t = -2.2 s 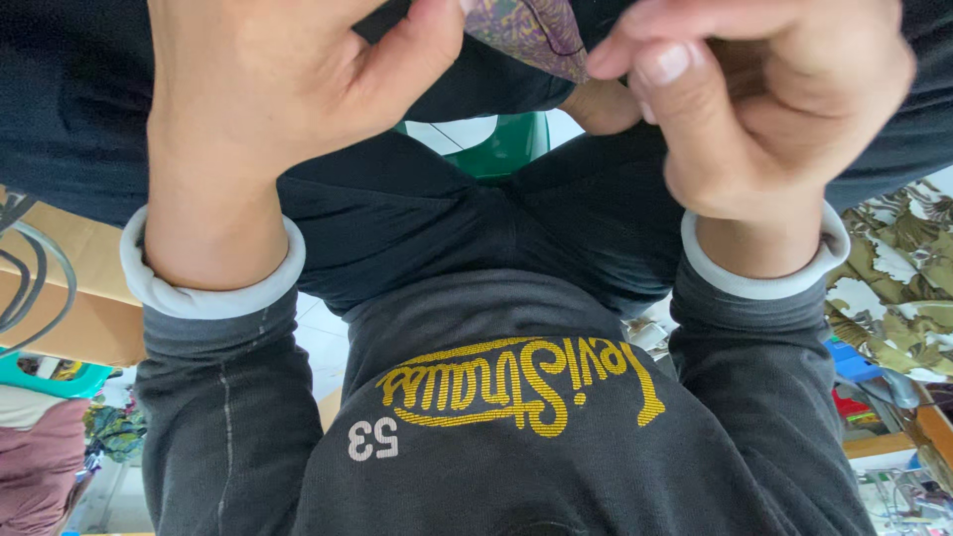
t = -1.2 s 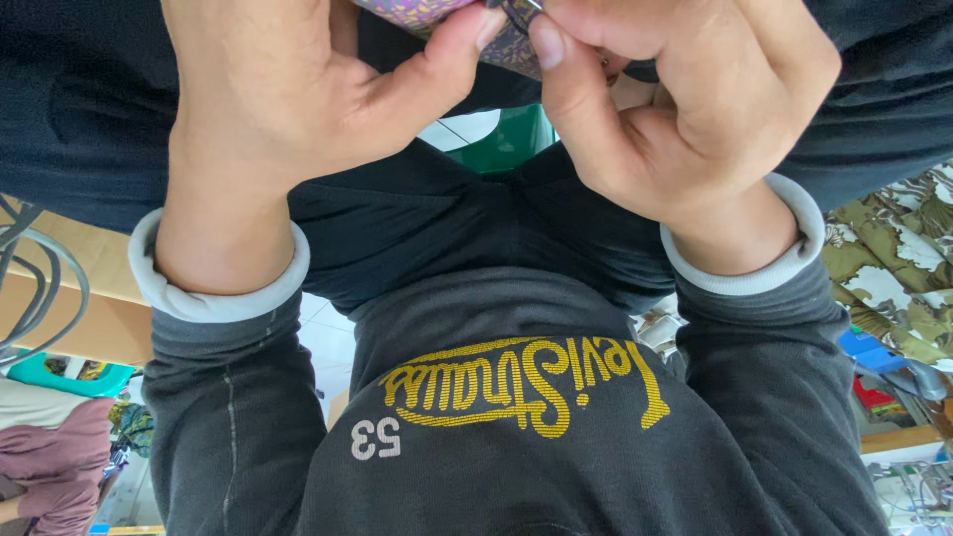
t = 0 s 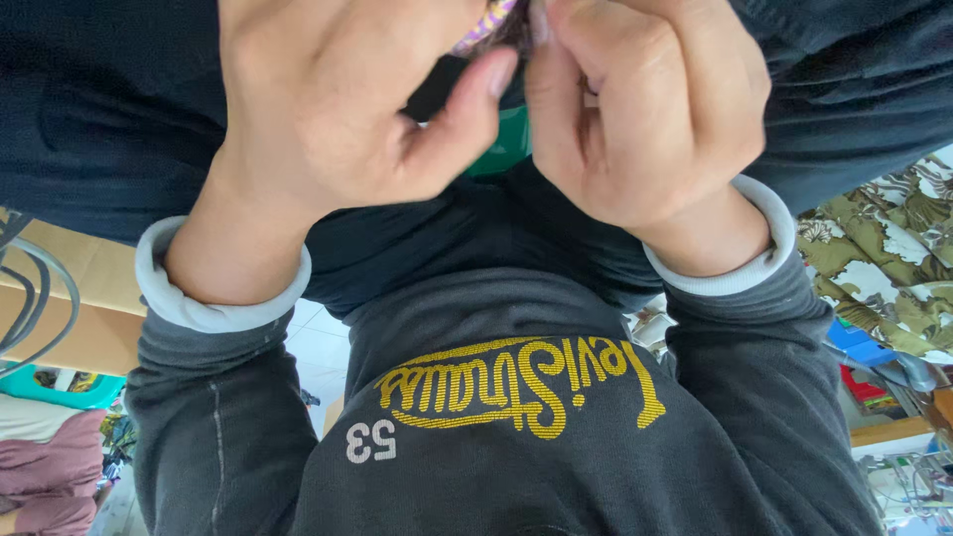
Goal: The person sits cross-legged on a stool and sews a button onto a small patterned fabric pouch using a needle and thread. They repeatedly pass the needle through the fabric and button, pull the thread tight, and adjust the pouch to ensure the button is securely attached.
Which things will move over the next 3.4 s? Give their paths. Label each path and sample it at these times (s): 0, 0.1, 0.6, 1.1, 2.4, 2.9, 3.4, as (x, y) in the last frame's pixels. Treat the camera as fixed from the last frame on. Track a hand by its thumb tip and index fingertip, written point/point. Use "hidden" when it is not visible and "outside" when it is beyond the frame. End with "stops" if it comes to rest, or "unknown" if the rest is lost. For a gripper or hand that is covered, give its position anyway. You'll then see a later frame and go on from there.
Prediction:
purple patterned fabric pouch with buttons: (488, 24) (486, 11) outside outside outside outside (475, 4)
sewing needle with black thread: (557, 5) (563, 7) (591, 15) hidden hidden (571, 15) hidden
left hand: (436, 45)/(449, 19) (439, 31)/outside (469, 51)/(463, 10) (483, 123)/(519, 108) (492, 107)/(484, 102) (497, 104)/(511, 43) (534, 101)/(531, 125)
right hand: (577, 20)/(574, 10) (585, 15)/(589, 5) (603, 15)/(625, 22) (620, 77)/(637, 72) (640, 81)/(656, 76) (635, 46)/(659, 38) (652, 96)/(660, 85)

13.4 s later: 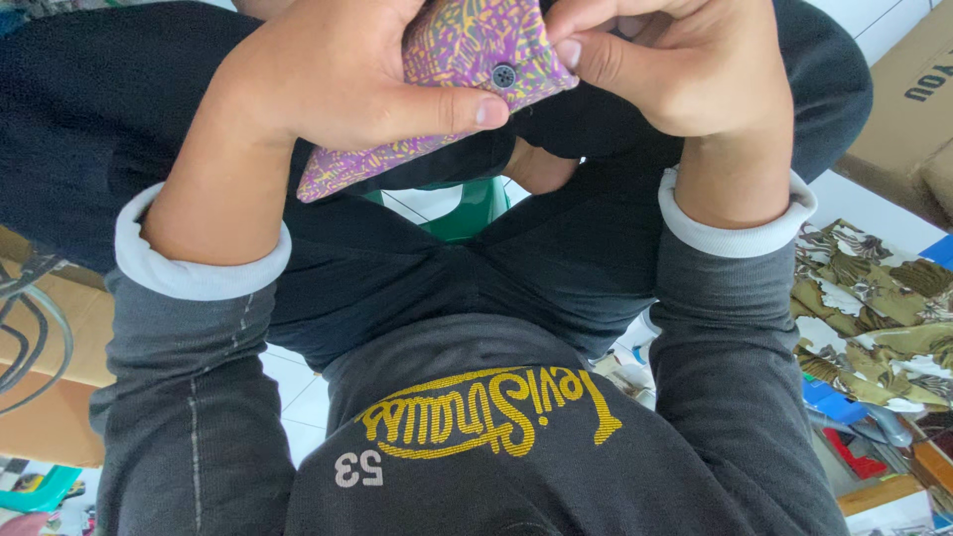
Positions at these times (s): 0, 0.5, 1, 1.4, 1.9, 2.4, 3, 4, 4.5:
purple patterned fabric pouch with buttons: (454, 74) (440, 81) (443, 81) (444, 78) (443, 79) (455, 65) (396, 51) (383, 79) (402, 80)
right hand: (571, 57)/(568, 46) (562, 61)/(558, 47) (558, 52)/(554, 31) (544, 53)/(544, 40) (519, 41)/(523, 46) (536, 38)/(528, 39) (464, 33)/(473, 23) (467, 105)/(481, 99) (477, 112)/(499, 106)

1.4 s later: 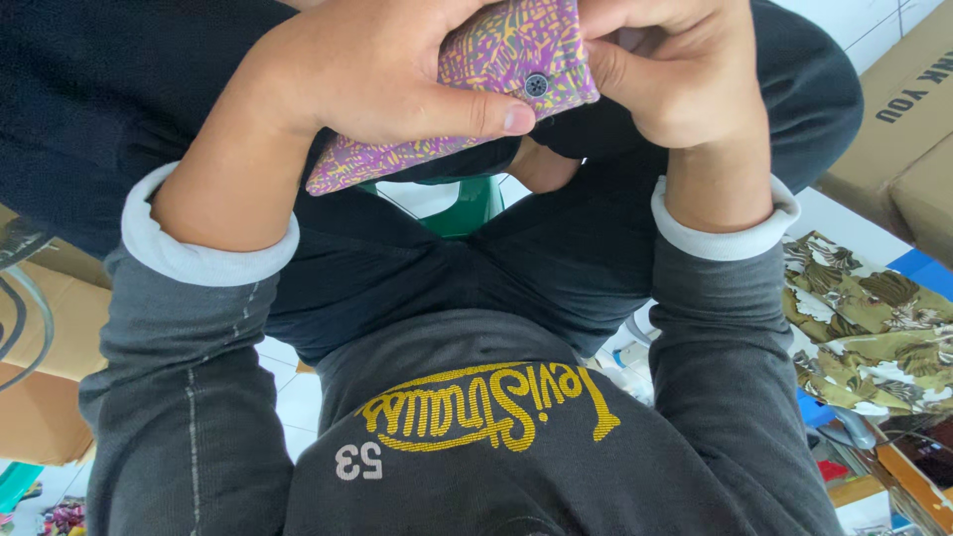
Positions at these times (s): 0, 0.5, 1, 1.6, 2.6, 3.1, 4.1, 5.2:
purple patterned fabric pouch with buttons: (476, 77) (473, 78) (492, 65) (440, 48) (428, 74) (444, 76) (458, 77) (529, 95)
left hand: (514, 134)/(542, 8) (508, 123)/outside (514, 116)/outside (471, 85)/(438, 34) (455, 113)/(443, 100) (477, 130)/(457, 108) (487, 144)/(466, 106) (552, 139)/(545, 73)
right hand: (571, 59)/(574, 47) (547, 46)/(552, 52) (565, 44)/(560, 45) (502, 36)/(513, 27) (503, 104)/(520, 98) (510, 111)/(535, 106) (517, 118)/(584, 113) (594, 82)/(658, 50)

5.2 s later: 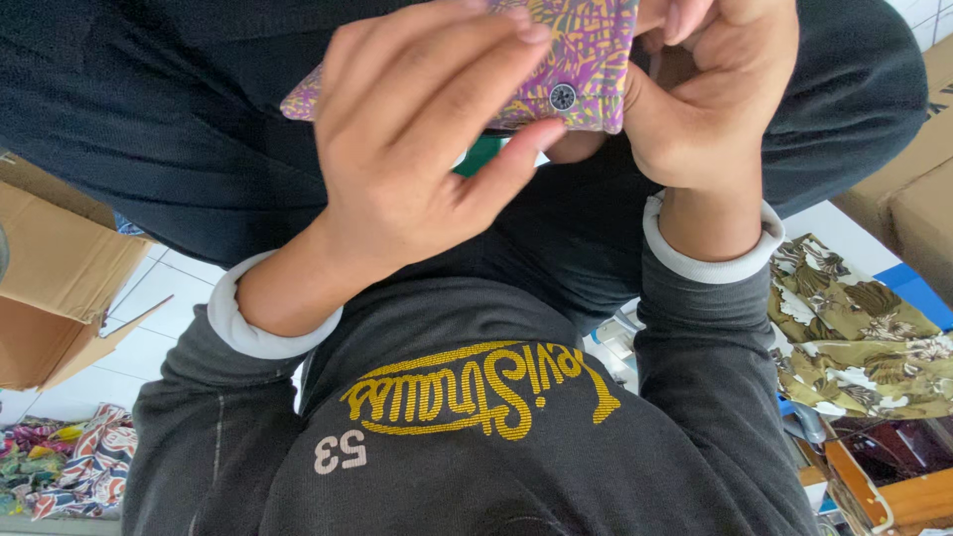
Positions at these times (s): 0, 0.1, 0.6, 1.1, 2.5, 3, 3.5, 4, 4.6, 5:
purple patterned fabric pouch with buttons: (514, 71) (506, 63) (505, 48) (500, 48) (501, 38) (515, 21) (505, 61) (501, 70) (497, 89) (498, 88)
left hand: (533, 128)/(528, 51) (544, 125)/(553, 56) (546, 109)/(541, 67) (542, 104)/(535, 67) (543, 113)/(526, 69) (522, 111)/(527, 49) (504, 137)/(479, 86) (494, 138)/(471, 91) (483, 149)/(461, 103) (488, 150)/(464, 103)
right hand: (593, 62)/(670, 32) (591, 58)/(668, 29) (585, 47)/(590, 42) (579, 35)/(581, 39) (570, 67)/(582, 49) (566, 72)/(582, 47) (549, 105)/(553, 93) (545, 116)/(544, 104) (539, 107)/(546, 114) (561, 108)/(549, 109)

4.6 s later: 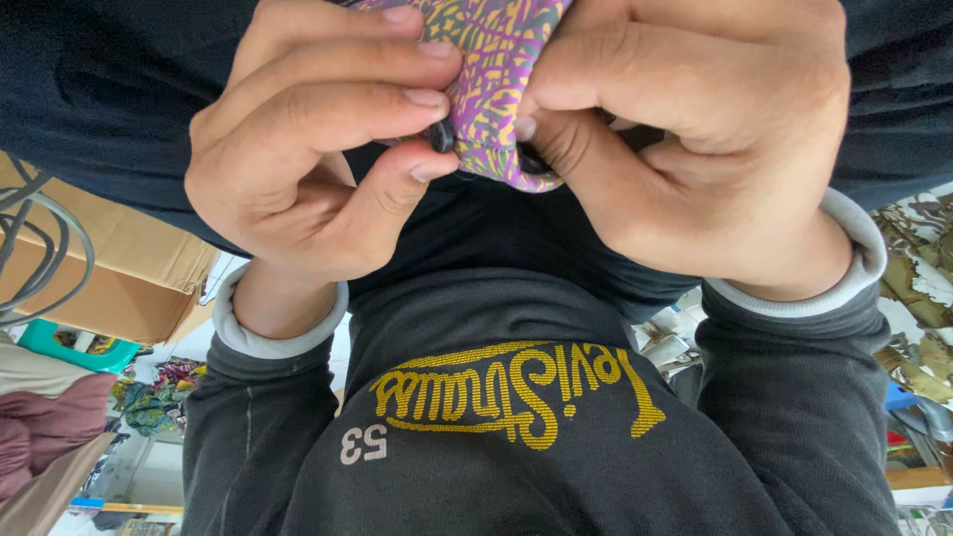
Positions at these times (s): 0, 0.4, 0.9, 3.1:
purple patterned fabric pouch with buttons: (476, 67) (476, 66) (473, 66) outside
left hand: (466, 150)/(426, 94) (473, 152)/(430, 94) (471, 144)/(433, 92) (484, 38)/outside
right hand: (543, 84)/(547, 97) (573, 84)/(551, 89) (536, 68)/(529, 85) unknown

